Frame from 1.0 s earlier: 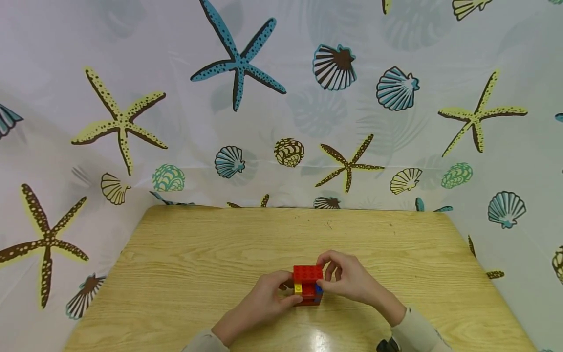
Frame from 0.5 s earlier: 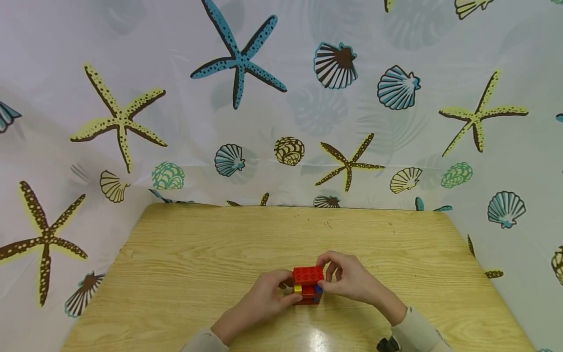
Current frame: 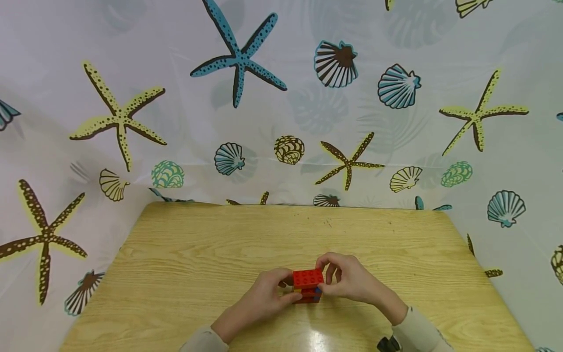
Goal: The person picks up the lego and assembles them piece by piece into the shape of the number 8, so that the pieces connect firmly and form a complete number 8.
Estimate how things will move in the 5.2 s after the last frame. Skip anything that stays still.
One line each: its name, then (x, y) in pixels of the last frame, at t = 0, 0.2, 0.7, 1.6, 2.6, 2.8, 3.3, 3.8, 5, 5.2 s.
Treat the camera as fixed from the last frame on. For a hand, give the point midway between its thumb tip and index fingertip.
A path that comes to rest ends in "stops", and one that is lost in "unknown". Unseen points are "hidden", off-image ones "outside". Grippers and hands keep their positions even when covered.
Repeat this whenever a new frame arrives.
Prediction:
red 2x4 lego brick: (308, 278) (309, 278) (309, 278) (309, 278) (309, 277) (309, 277) (309, 278) (309, 278) (298, 253) (295, 249)
red lego assembly with yellow, green and blue bricks: (307, 295) (307, 296) (307, 296) (307, 295) (307, 295) (307, 295) (307, 295) (307, 295) (298, 278) (296, 274)
left hand: (285, 278) (285, 277) (286, 278) (286, 277) (288, 268) (288, 269) (287, 269) (287, 268) (276, 246) (274, 242)
right hand: (299, 268) (300, 269) (300, 269) (300, 269) (300, 268) (300, 269) (301, 270) (301, 270) (288, 251) (286, 252)

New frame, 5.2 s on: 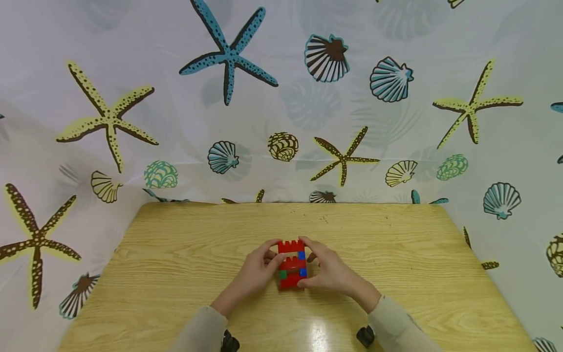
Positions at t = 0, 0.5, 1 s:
red lego assembly with yellow, green and blue bricks: (292, 272) (289, 268) (289, 261)

